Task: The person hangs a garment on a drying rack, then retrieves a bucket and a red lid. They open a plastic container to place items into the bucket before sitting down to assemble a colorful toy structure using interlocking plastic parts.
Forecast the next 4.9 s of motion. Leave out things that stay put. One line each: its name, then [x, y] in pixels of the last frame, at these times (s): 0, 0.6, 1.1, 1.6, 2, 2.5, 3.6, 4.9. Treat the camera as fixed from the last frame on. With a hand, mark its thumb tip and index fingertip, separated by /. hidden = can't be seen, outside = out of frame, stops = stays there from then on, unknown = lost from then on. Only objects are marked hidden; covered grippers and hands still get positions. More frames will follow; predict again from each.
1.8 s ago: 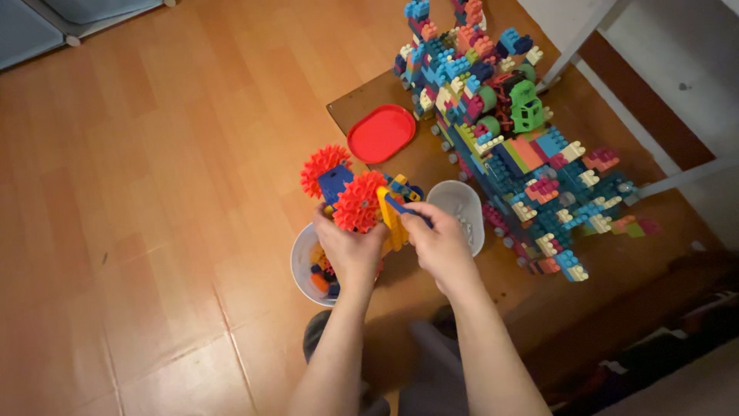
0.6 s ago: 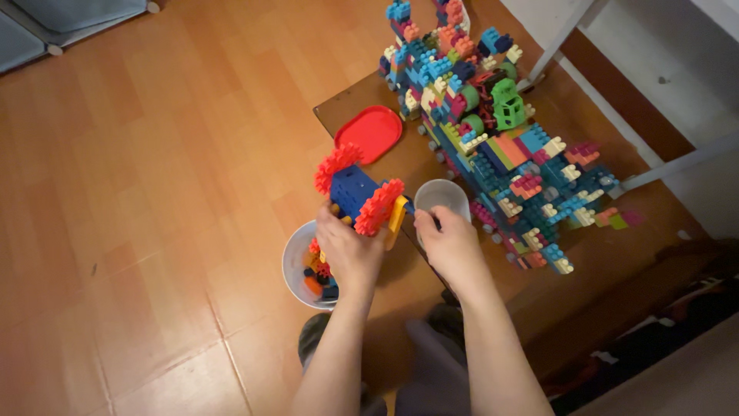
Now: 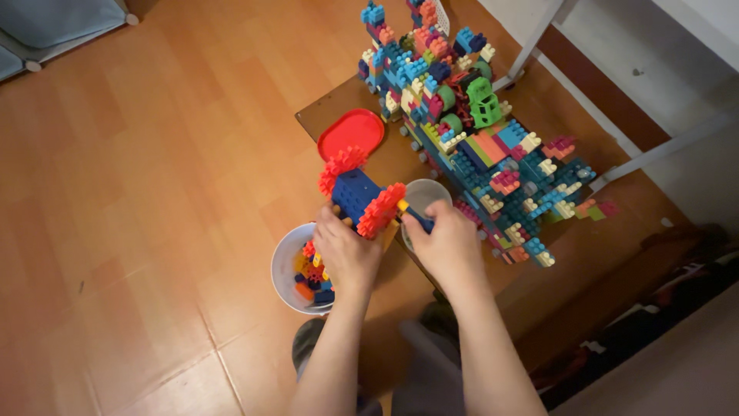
toy model with red gears and blue body: [361, 199] [364, 197] [365, 196] [370, 200] [371, 199] [368, 199] [358, 203] [336, 206]
blue toy screwdriver: [421, 221] [422, 219] [421, 218] [427, 218] [429, 215] [427, 215] [463, 226] [456, 226]
yellow perforated plastic beam: [394, 226] [397, 227] [398, 230] [401, 233] [402, 233] [402, 236] [439, 248] [422, 207]
left hand: [381, 223]/[331, 200] [383, 225]/[332, 199] [382, 229]/[334, 198] [386, 225]/[337, 200] [391, 227]/[337, 200] [392, 230]/[338, 200] [376, 232]/[331, 206] [359, 228]/[302, 211]
right hand: [409, 220]/[429, 216] [414, 223]/[420, 209] [408, 210]/[417, 200] [414, 214]/[421, 210] [413, 215]/[424, 203] [412, 210]/[420, 199] [450, 205]/[444, 210] [458, 200]/[456, 203]

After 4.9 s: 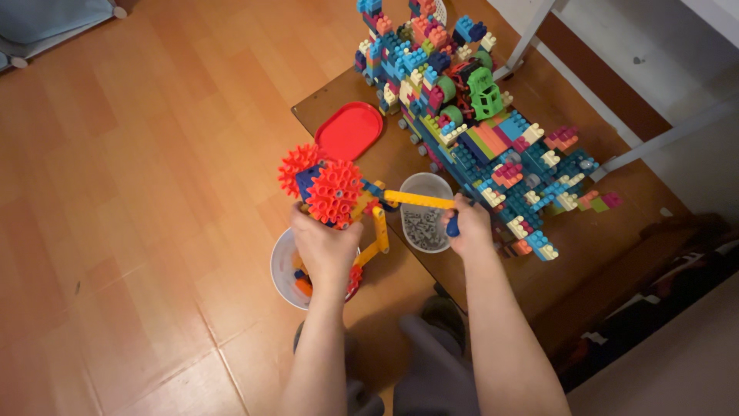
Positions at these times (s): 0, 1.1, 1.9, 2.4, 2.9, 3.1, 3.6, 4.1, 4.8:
toy model with red gears and blue body: [331, 196] [314, 205] [243, 221] [301, 220] [328, 222] [328, 222] [343, 224] [388, 231] [396, 230]
blue toy screwdriver: [455, 222] hidden [389, 263] [409, 205] [359, 206] [361, 208] [396, 197] [436, 201] [451, 216]
yellow perforated plastic beam: [420, 201] [400, 190] [297, 274] stops
left hand: [354, 220]/[297, 201] [339, 226]/[281, 211] [269, 228]/[210, 232] [323, 230]/[275, 220] [349, 242]/[297, 219] [352, 240]/[297, 220] [359, 247]/[319, 218] [398, 259]/[356, 221] [407, 259]/[359, 217]
right hand: [457, 196]/[455, 199] [425, 215]/[432, 207] [355, 247]/[361, 242] [402, 190]/[405, 176] [363, 210]/[364, 208] [367, 209]/[370, 213] [378, 202]/[385, 195] [420, 211]/[421, 217] [441, 216]/[446, 214]

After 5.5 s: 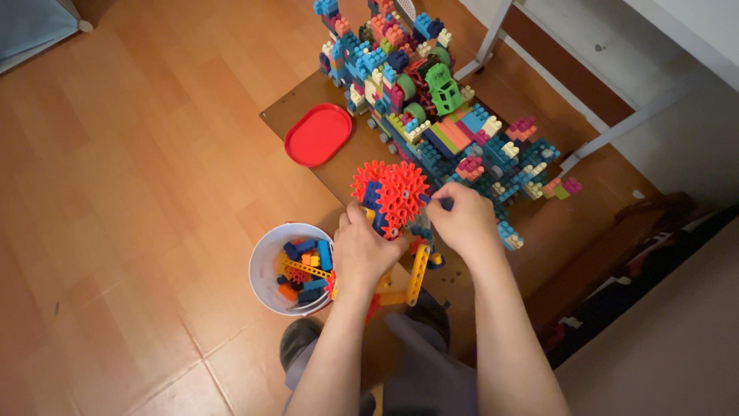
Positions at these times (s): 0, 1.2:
right hand: [432, 202]/[438, 198] [423, 196]/[422, 199]

